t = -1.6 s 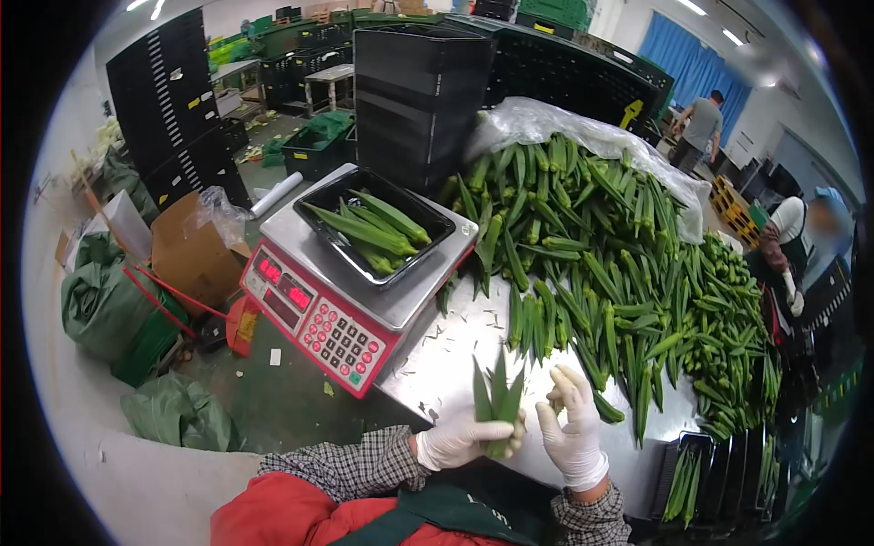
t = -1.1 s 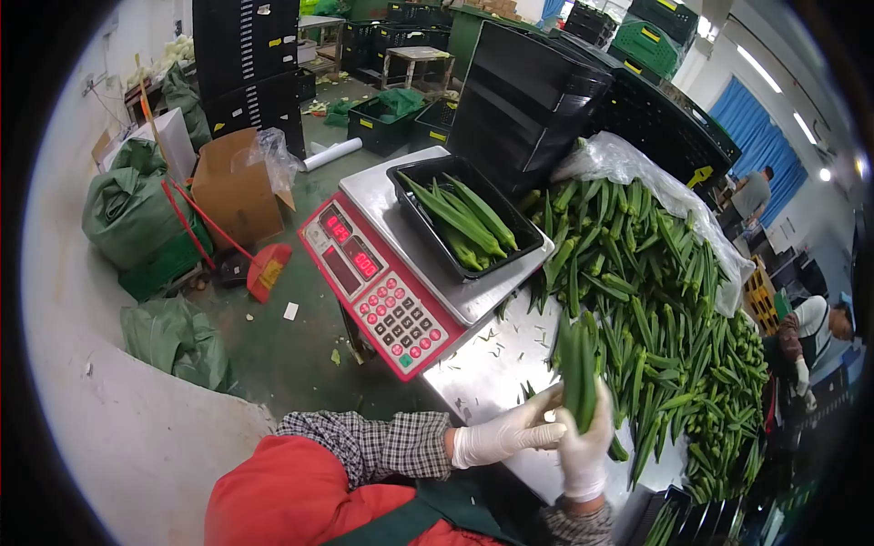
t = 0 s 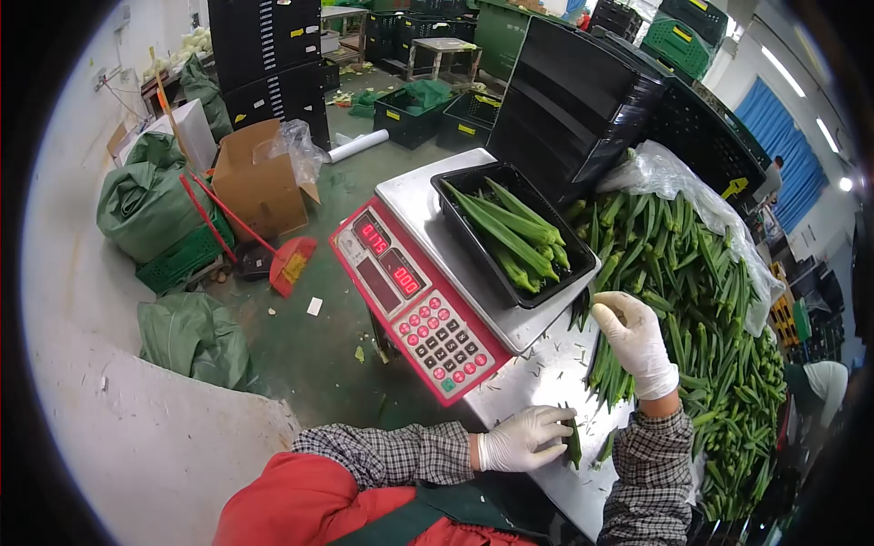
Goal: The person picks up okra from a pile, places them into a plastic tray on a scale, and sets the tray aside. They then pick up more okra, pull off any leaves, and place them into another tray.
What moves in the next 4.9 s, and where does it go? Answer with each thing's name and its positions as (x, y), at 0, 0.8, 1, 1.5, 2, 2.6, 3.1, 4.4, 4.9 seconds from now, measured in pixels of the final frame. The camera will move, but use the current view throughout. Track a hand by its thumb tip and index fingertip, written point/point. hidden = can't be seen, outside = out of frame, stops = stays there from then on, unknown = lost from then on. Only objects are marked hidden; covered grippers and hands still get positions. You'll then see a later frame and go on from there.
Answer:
black plastic tray: (513, 232) (609, 332) (688, 466) (682, 534) stops
okra pod: (572, 440) (570, 436) (570, 436) (570, 436) (570, 436) (570, 436) (570, 436) (570, 436) (548, 403)
left hand: (558, 448)/(569, 433) (551, 438)/(564, 431) (551, 443)/(565, 436) (583, 459)/(595, 451) (610, 495)/(623, 491) (608, 500)/(623, 490) (681, 363)/(708, 351) (571, 440)/(578, 433) (573, 406)/(585, 414)
right hand: (596, 310)/(598, 300) (653, 399)/(636, 402) (684, 528)/(671, 537) outside outside outside outside (595, 478)/(600, 473) (602, 429)/(622, 412)

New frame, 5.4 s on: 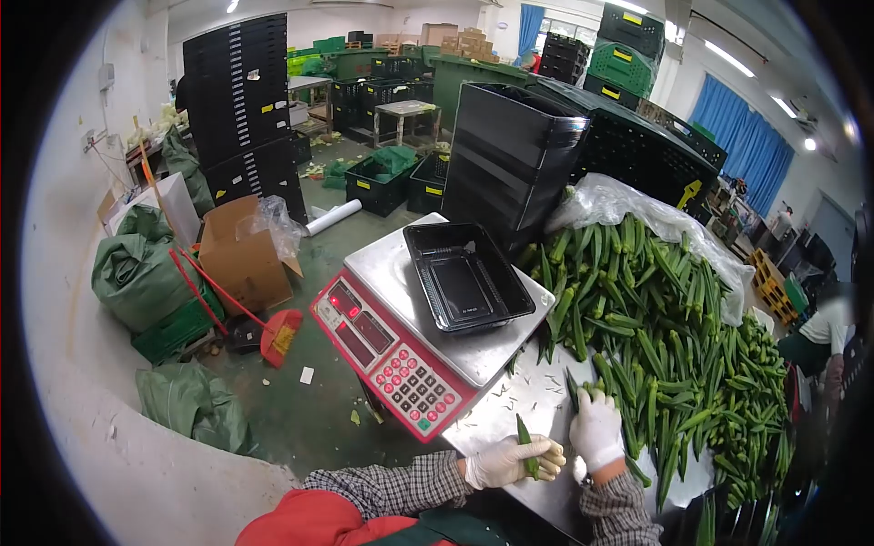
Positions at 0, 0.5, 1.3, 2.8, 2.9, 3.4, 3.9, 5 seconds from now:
left hand: (544, 441)/(560, 451) (552, 439)/(570, 438) (563, 439)/(580, 446) (564, 451)/(579, 451) (562, 451)/(577, 453) (564, 446)/(583, 450) (560, 455)/(575, 453) (563, 460)/(586, 463)
right hand: (582, 416)/(584, 392) (577, 454)/(579, 441) (622, 447)/(625, 429) (622, 438)/(627, 423) (594, 458)/(595, 439) (637, 443)/(638, 426) (679, 411)/(688, 400) (613, 474)/(616, 459)

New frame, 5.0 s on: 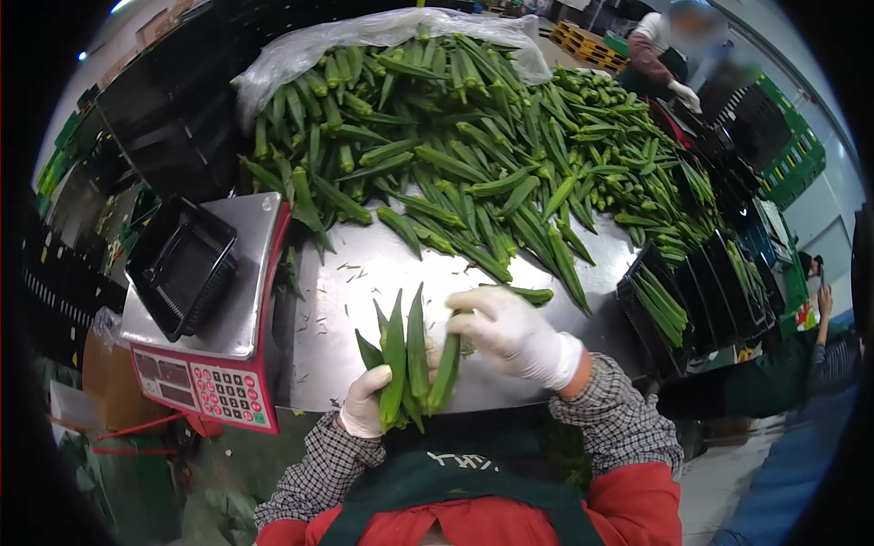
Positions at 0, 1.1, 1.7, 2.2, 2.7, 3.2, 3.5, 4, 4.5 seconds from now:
bunch of okra: (403, 363) (395, 346) (165, 232) (178, 256) stops
left hand: (387, 368)/(434, 340) (375, 357)/(405, 333) (124, 230)/(148, 210) (75, 306)/(91, 260) (433, 363)/(443, 350) (387, 336)/(420, 329) stops
right hand: (472, 336)/(455, 323) (419, 338)/(397, 306) (142, 241)/(157, 197) (376, 197)/(368, 192) (523, 203)/(519, 189) (443, 332)/(407, 310) (520, 253)/(514, 238) (436, 206)/(452, 192) (479, 228)/(477, 227)

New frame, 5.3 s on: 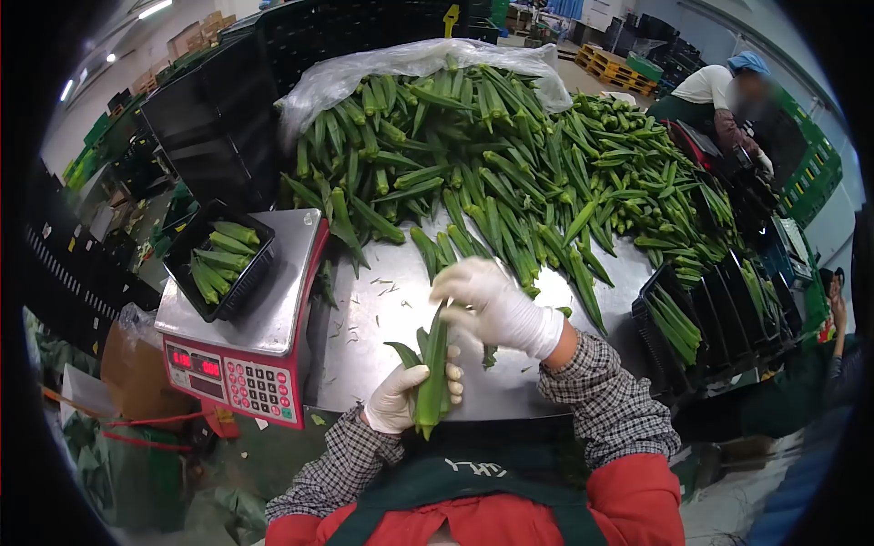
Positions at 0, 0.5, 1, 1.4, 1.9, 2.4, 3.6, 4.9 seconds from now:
bunch of okra: (429, 375) (417, 354) (414, 360) stops
okra pod: hidden hidden hidden (457, 284) (470, 258) (562, 337) (553, 335) (552, 338)
left hand: (415, 365)/(452, 357) (411, 355)/(428, 330) (403, 356)/(422, 328) (413, 356)/(426, 330) (414, 357)/(426, 330) (408, 355)/(426, 329) (404, 349)/(429, 341) (406, 349)/(428, 340)
right hand: (449, 306)/(443, 299) (500, 269)/(498, 255) (466, 312)/(460, 303) (489, 292)/(478, 247) (490, 280)/(496, 269) (563, 365)/(564, 358) stops

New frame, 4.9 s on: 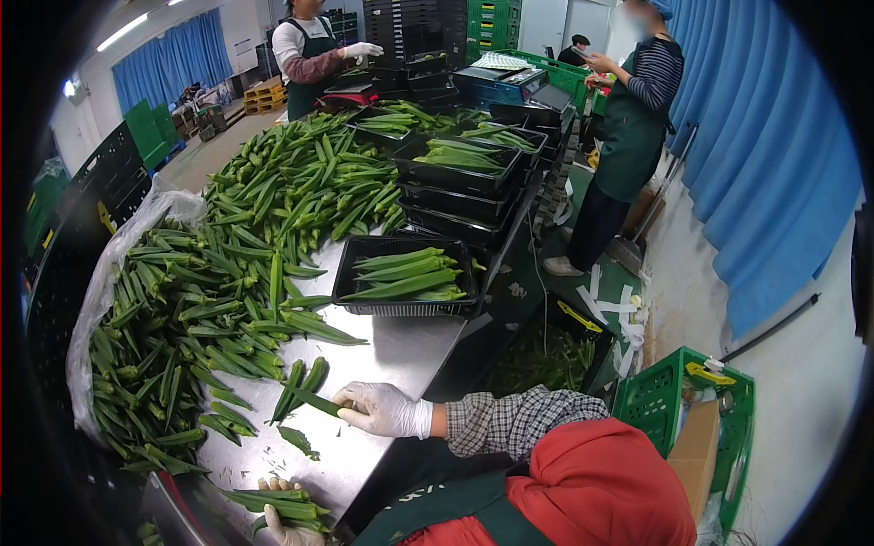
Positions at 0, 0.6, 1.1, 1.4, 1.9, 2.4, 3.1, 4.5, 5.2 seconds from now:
okra pod: (318, 403) (317, 402) (320, 403) (319, 403) (318, 406) (320, 409) (325, 421) stops

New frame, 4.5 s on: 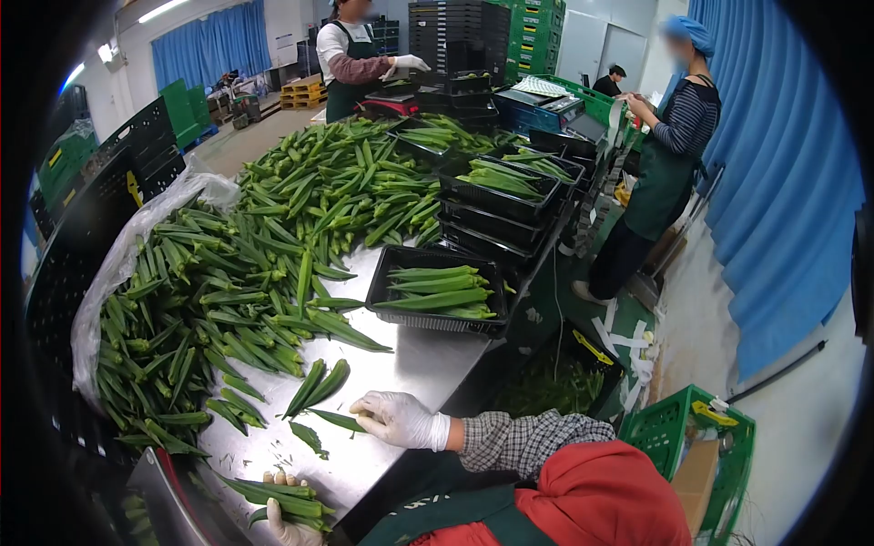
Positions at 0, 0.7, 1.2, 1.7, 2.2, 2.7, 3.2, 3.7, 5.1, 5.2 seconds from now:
bunch of okra: (281, 501) (268, 502) (266, 505) (276, 526) hidden hidden hidden hidden hidden hidden
okra pod: (339, 420) (343, 423) (321, 419) (283, 503) hidden hidden hidden hidden hidden hidden
left hand: (267, 502)/(277, 477) (274, 502)/(270, 473) (273, 501)/(272, 469) (285, 515)/(278, 494) unknown
right hand: (362, 421)/(359, 412) (357, 434)/(350, 416) (350, 432)/(336, 420) (314, 511)/(282, 500) (345, 470)/(321, 457) (342, 470)/(324, 461) (338, 465)/(325, 462) (339, 464)/(327, 462) stops

